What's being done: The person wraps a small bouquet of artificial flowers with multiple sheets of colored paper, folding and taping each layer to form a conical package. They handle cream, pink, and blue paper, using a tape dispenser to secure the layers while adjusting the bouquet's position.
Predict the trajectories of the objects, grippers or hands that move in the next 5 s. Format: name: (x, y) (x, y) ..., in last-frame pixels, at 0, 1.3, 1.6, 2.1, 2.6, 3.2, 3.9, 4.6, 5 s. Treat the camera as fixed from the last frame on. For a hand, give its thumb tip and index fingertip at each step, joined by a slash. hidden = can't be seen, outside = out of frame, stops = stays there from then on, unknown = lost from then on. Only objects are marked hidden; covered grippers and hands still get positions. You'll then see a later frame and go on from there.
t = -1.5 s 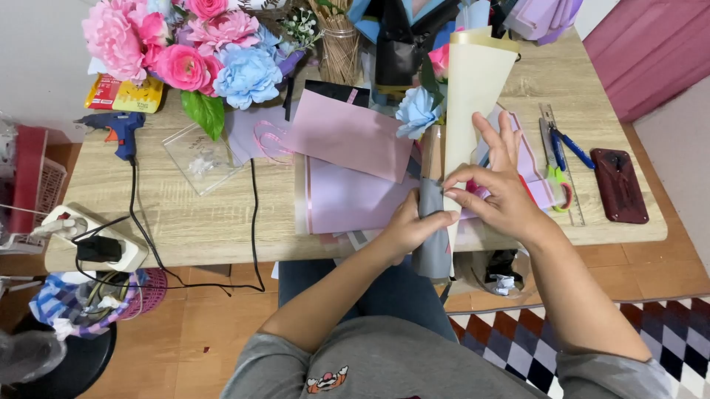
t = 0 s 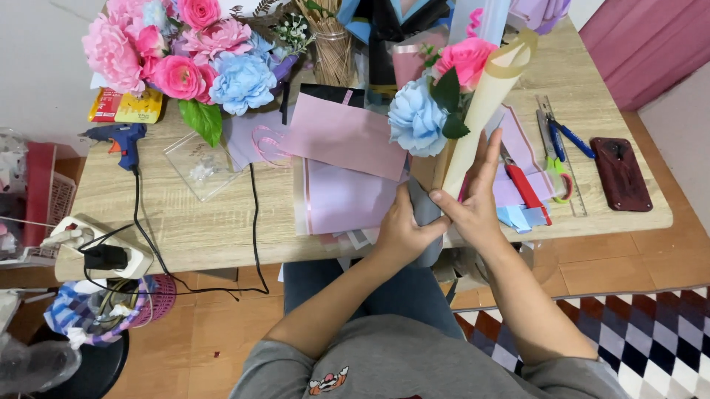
small paper-wrapped flower bouquet: (449, 139) (439, 114) (440, 114) (437, 113) (425, 113) (398, 122) (420, 131) (437, 120) (414, 116)
left hand: (453, 220)/(420, 184) (458, 185)/(444, 161) (457, 186)/(441, 164) (454, 186)/(439, 164) (443, 180)/(438, 170) (401, 218)/(437, 204) (406, 228)/(416, 188) (435, 209)/(395, 169) (416, 199)/(379, 166)
right hand: (424, 193)/(502, 129) (480, 162)/(479, 165) (486, 169)/(487, 168) (485, 190)/(488, 201) (491, 193)/(497, 195) (450, 211)/(477, 145) (443, 213)/(477, 149) (427, 199)/(501, 163) (446, 193)/(448, 183)

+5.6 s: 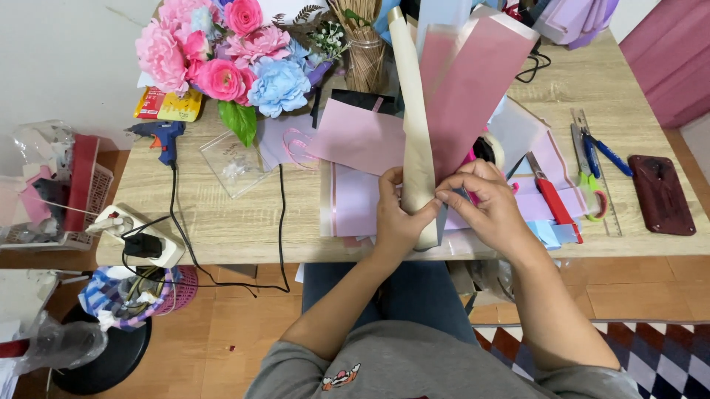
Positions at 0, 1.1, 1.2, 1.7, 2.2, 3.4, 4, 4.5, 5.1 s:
small paper-wrapped flower bouquet: (438, 122) (422, 121) (420, 123) (430, 125) (440, 119) (476, 119) (479, 126) (466, 125) (461, 123)
left hand: (438, 204)/(401, 169) (436, 210)/(397, 176) (432, 209)/(398, 175) (416, 198)/(419, 166) (436, 202)/(418, 158) (473, 201)/(460, 169) (475, 194)/(468, 172) (472, 188)/(460, 169) (469, 187)/(456, 167)
right hand: (436, 197)/(437, 191) (437, 202)/(449, 182) (441, 207)/(446, 180) (436, 224)/(458, 175) (429, 217)/(462, 172) (509, 175)/(507, 179) (513, 176)/(514, 178) (510, 198)/(515, 202) (510, 200)/(514, 206)

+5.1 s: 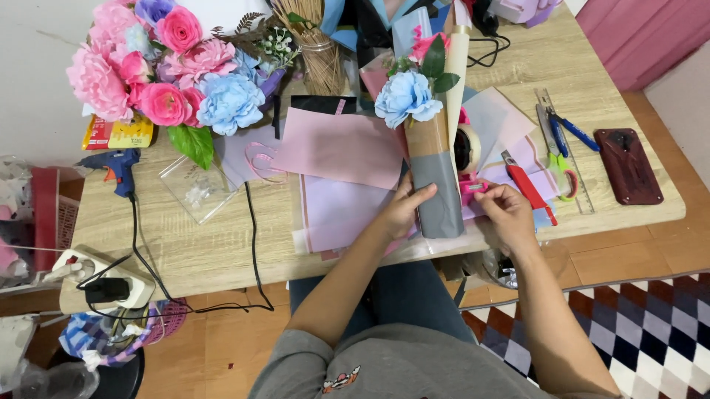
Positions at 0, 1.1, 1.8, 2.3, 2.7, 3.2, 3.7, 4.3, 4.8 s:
small paper-wrapped flower bouquet: (422, 120) (421, 88) (340, 133) (275, 162) (274, 157) (280, 160) (289, 149) (360, 113) (367, 111)
left hand: (437, 185)/(423, 164) (435, 246)/(392, 192) (402, 223)/(378, 170) (377, 194)/(327, 172) (381, 194)/(331, 172) (397, 207)/(340, 173) (397, 203)/(344, 169) (447, 234)/(404, 171) (409, 214)/(373, 163)
right hand: (479, 192)/(484, 198) (439, 200)/(471, 152) (431, 218)/(443, 148) (407, 210)/(407, 207) (400, 215)/(400, 206) (407, 215)/(437, 178) (415, 225)/(442, 170) (427, 219)/(453, 194) (413, 237)/(428, 200)

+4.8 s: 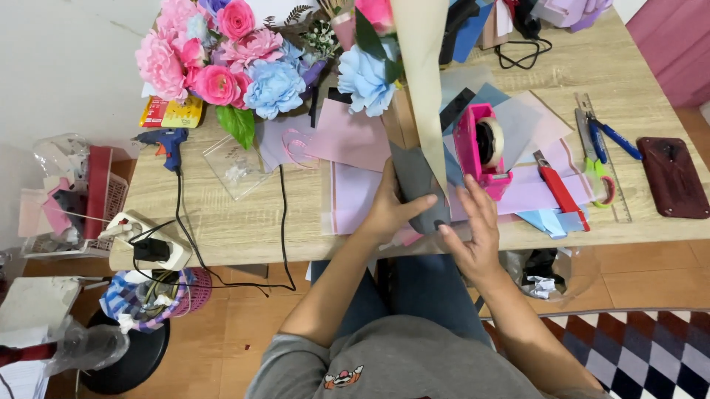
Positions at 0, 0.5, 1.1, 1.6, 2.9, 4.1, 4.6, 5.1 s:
small paper-wrapped flower bouquet: (405, 100) (419, 101) (472, 110) (480, 114) (437, 114) (367, 109) stops
left hand: (437, 201)/(406, 152) (443, 194)/(418, 158) (475, 195)/(462, 163) (481, 201)/(467, 168) (466, 188)/(445, 162) (435, 185)/(417, 158) (435, 183)/(421, 153) (436, 195)/(413, 160)
right hand: (440, 224)/(458, 188) (525, 160)/(525, 156) (497, 156)/(497, 166) (506, 163)/(507, 168) (515, 197)/(518, 200) (490, 217)/(487, 214) (459, 207)/(460, 202) (453, 212)/(468, 177)

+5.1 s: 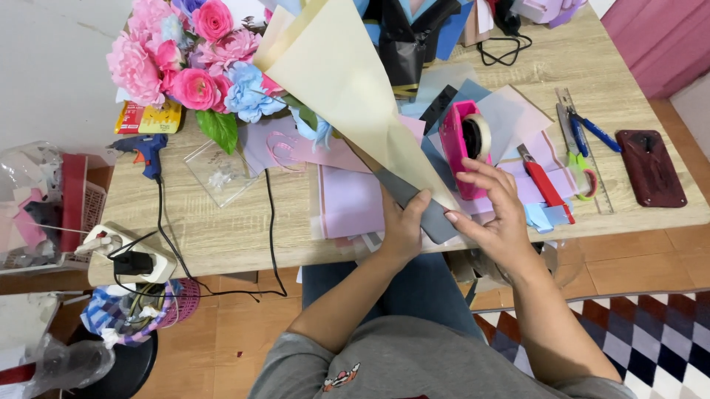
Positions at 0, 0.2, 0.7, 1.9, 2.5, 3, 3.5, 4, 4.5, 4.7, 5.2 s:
small paper-wrapped flower bouquet: (355, 111) (367, 111) (389, 109) (412, 115) (406, 117) (407, 116) (429, 73) (319, 82) (275, 82) (274, 85) (256, 100)
left hand: (427, 196)/(402, 161) (438, 202)/(405, 162) (445, 195)/(407, 164) (411, 186)/(390, 158) (398, 44)/outside (397, 23)/(402, 21) (410, 189)/(378, 116) (337, 172)/(308, 127) (310, 159)/(277, 117) (296, 152)/(263, 112) (284, 163)/(252, 127)
right hand: (445, 213)/(458, 177) (445, 198)/(448, 164) (444, 209)/(459, 167) (399, 198)/(413, 159) (398, 197)/(411, 166) (398, 198)/(410, 169) (406, 182)/(421, 145) (384, 183)/(379, 158) (387, 182)/(394, 158) stops

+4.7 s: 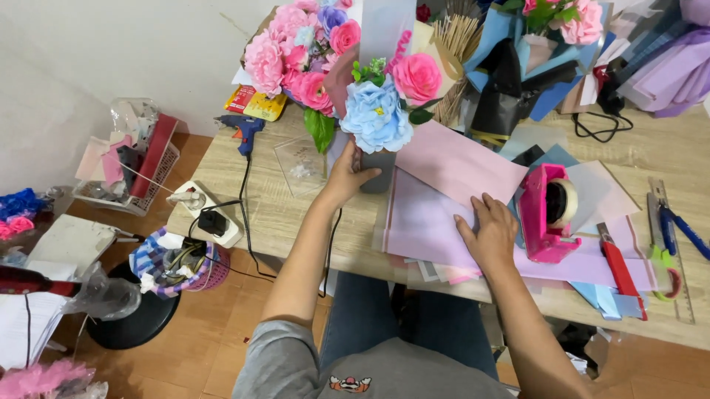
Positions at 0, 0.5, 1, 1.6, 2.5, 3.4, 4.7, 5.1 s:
small paper-wrapped flower bouquet: (383, 105) (361, 114) (366, 111) (374, 108) stops
pink tape dispenser: (548, 212) (548, 212) (548, 212) (549, 209) (535, 232) (635, 224) (649, 166) (649, 166)
pink paper sheet: (460, 166) (460, 166) (452, 168) (466, 173) (519, 161) (536, 186) (479, 199) (452, 189)
translucent white paper sheet: (599, 196) (599, 196) (599, 196) (599, 196) (599, 196) hidden (535, 208) (550, 232)
left hand: (385, 169)/(367, 126) (370, 175)/(351, 136) (388, 173)/(344, 127) (459, 237)/(483, 215) (487, 206)/(499, 192) (489, 222)/(519, 210) (438, 237)/(455, 237) (405, 235)/(429, 211)
right hand: (458, 219)/(473, 200) (457, 218)/(473, 200) (472, 212)/(466, 205) (531, 242)/(595, 220) (536, 268)/(563, 245) (643, 279)/(678, 252) (551, 218)/(582, 193) (594, 224)/(618, 198)

